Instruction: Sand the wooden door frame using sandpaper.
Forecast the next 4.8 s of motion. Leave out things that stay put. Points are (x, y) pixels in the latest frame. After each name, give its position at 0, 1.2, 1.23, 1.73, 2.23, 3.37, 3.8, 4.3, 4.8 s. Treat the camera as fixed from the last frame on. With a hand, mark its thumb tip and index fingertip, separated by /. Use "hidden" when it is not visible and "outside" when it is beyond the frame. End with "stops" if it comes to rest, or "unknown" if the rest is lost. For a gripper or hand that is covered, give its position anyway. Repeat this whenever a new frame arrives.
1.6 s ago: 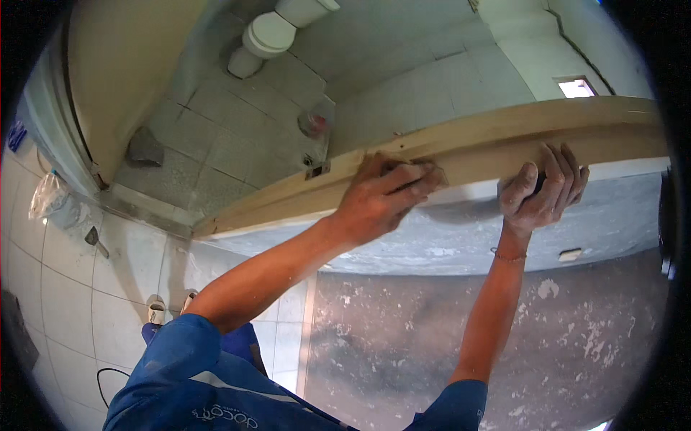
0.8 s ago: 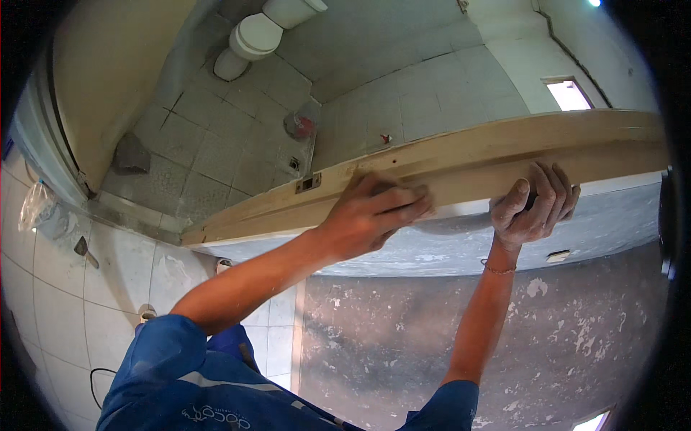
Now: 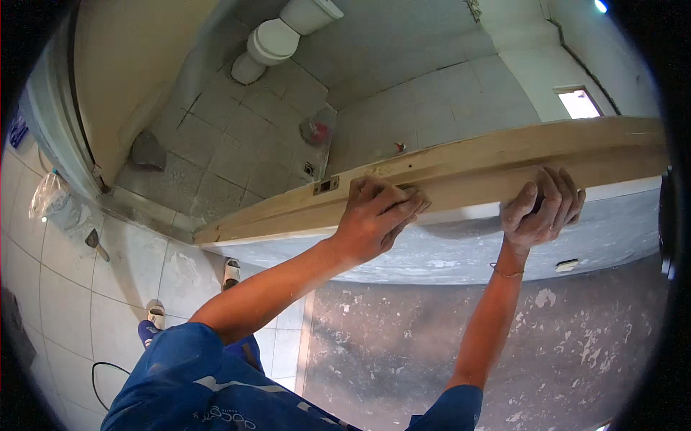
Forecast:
folded tan sandpaper: (420, 199) (376, 207) (385, 204) (373, 206) (362, 207) (517, 177) (523, 174) (519, 170) (605, 154)
dark sandpaper piece: (538, 200) hidden hidden hidden hidden (530, 211) (535, 215) (540, 218) hidden
left hand: (400, 217)/(416, 201) (370, 224)/(384, 209) (377, 224)/(390, 209) (362, 218)/(372, 204) (360, 221)/(370, 210) (503, 181)/(514, 175) (509, 180)/(527, 172) (486, 200)/(528, 172) (580, 170)/(606, 159)
right hand: (532, 182)/(537, 170) (454, 192)/(463, 190) (455, 190)/(465, 189) (455, 183)/(463, 187) (455, 183)/(464, 189) (554, 227)/(544, 210) (545, 221)/(543, 206) (540, 225)/(545, 207) (543, 222)/(557, 186)

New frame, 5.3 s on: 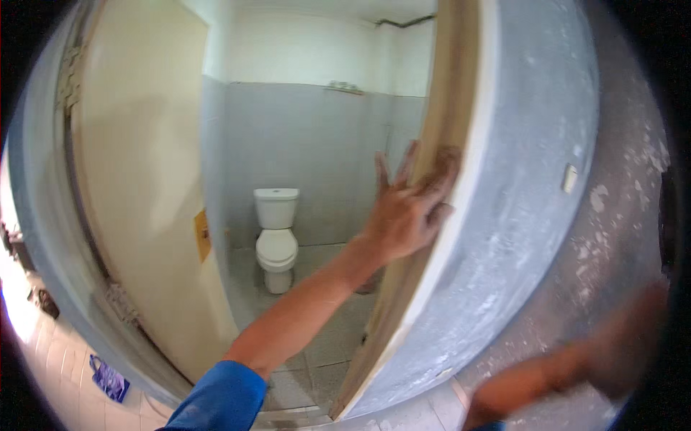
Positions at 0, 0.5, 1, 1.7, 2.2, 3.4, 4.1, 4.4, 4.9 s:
folded tan sandpaper: (448, 159) (453, 154) (454, 119) (446, 133) (458, 94) (462, 95) (457, 119) (441, 185) (452, 147)
dark sandpaper piece: hidden hidden hidden hidden (492, 159) hidden hidden hidden (477, 182)
left hand: (447, 209)/(452, 160) (459, 195)/(453, 147) (463, 152)/(458, 110) (456, 164)/(453, 125) (460, 125)/(459, 89) (465, 129)/(467, 96) (461, 137)/(462, 109) (446, 201)/(448, 171) (449, 179)/(454, 155)
right hand: (582, 246)/(581, 229) (626, 223)/(627, 208) unknown

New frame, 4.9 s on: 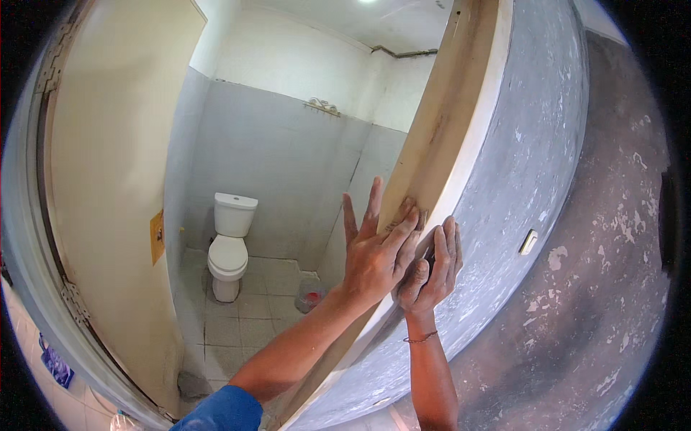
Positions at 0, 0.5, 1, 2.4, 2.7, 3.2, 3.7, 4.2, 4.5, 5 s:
folded tan sandpaper: (413, 214) (410, 222) (390, 259) (412, 214) (407, 232) (433, 157) (410, 211) (361, 298) (393, 251) (377, 285)
left hand: (404, 245)/(413, 222) (399, 260)/(408, 235) (398, 264)/(409, 236) (407, 249)/(418, 221) (395, 251)/(400, 232) (418, 172)/(419, 160) (399, 228)/(402, 217) (356, 308)/(362, 297) (382, 270)/(385, 258) (374, 303)/(380, 285)
right hand: (426, 260)/(440, 227) (428, 262)/(439, 228) (432, 264)/(446, 234) (429, 261)/(440, 237) (430, 260)/(440, 237) (430, 255)/(438, 240) stops

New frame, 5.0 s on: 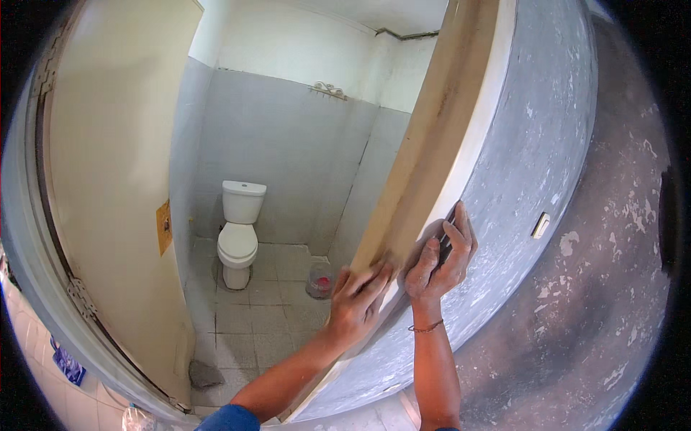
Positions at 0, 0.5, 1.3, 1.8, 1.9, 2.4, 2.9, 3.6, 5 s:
folded tan sandpaper: (385, 268) (392, 274) (363, 302) (346, 355) (356, 353) (362, 390) (368, 389) (339, 391) (393, 284)
dark sandpaper piece: (444, 246) (444, 245) (444, 247) (412, 336) (406, 349) (380, 399) (394, 393) (375, 394) (410, 295)
left hand: (383, 287)/(388, 268) (391, 282)/(398, 264) (357, 323)/(365, 310) (340, 369)/(344, 355) (345, 375)/(354, 356) (368, 397)/(379, 376) (354, 388)/(349, 389) (333, 392)/(340, 385) (395, 290)/(393, 201)
right hand: (437, 238)/(444, 222) (438, 239)/(445, 222) (443, 243)/(445, 223) (350, 394)/(359, 355) (350, 403)/(368, 351) (374, 396)/(376, 381) (378, 391)/(387, 381) (359, 403)/(373, 382) (405, 287)/(408, 277)

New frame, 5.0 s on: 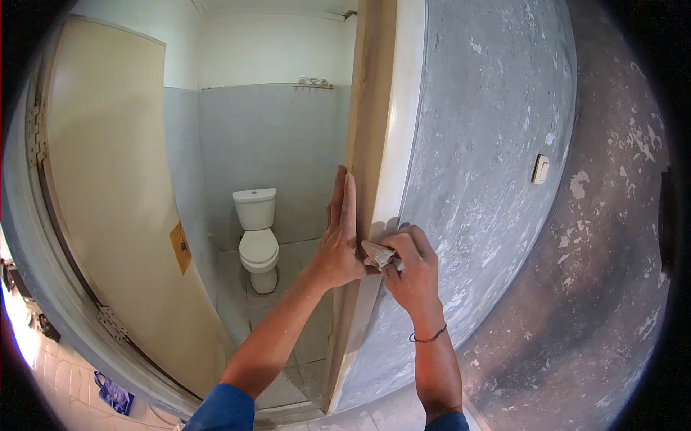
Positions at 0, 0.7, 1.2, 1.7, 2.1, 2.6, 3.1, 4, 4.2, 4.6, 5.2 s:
folded tan sandpaper: (377, 254) (392, 202) (396, 197) (363, 239) (362, 225) (401, 206) (391, 204) (381, 187) (377, 198) (370, 215) hidden
dark sandpaper piece: (396, 263) (408, 210) (413, 203) (418, 206) (422, 208) (428, 212) (418, 210) hidden hidden hidden hidden
left hand: (387, 261)/(352, 173) (389, 258)/(362, 178) (388, 259)/(357, 174) (389, 245)/(339, 182) (388, 247)/(348, 185) (396, 255)/(348, 184) (393, 250)/(348, 185) (368, 251)/(371, 205) (349, 240)/(366, 206) (332, 239)/(364, 201) (344, 242)/(369, 206)
right hand: (391, 255)/(388, 245) (399, 209)/(397, 198) (402, 206)/(402, 197) (377, 224)/(380, 220) (374, 219)/(376, 202) (405, 211)/(416, 192) (402, 204)/(413, 192) (376, 204)/(388, 173) (367, 253)/(377, 231) (370, 222)/(382, 196) (369, 235)/(374, 215)

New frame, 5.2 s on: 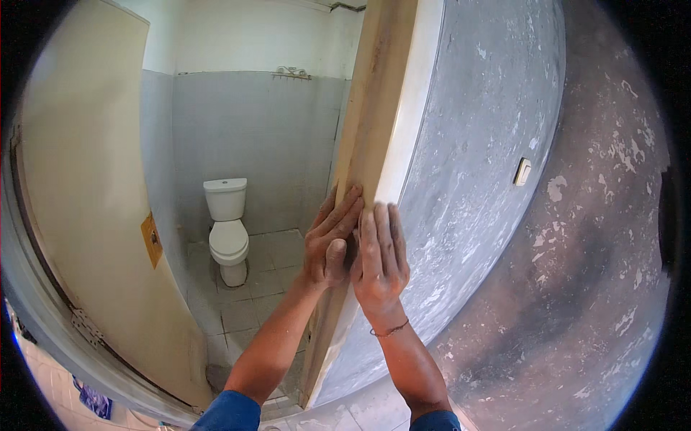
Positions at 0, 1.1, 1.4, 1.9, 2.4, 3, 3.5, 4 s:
folded tan sandpaper: hidden (381, 223) (398, 139) (392, 149) (393, 147) (395, 133) (384, 187) (387, 180)
left hand: (337, 238)/(361, 201) (352, 237)/(358, 206) (353, 238)/(359, 208) (372, 246)/(359, 206) (370, 246)/(359, 206) (369, 245)/(357, 205) (379, 223)/(365, 157) (367, 248)/(362, 165)
right hand: (362, 231)/(369, 211) (379, 232)/(383, 210) (392, 179)/(394, 142) (389, 171)/(391, 142) (394, 164)/(392, 136) (394, 176)/(394, 138) (384, 195)/(386, 170) (385, 191)/(389, 167)

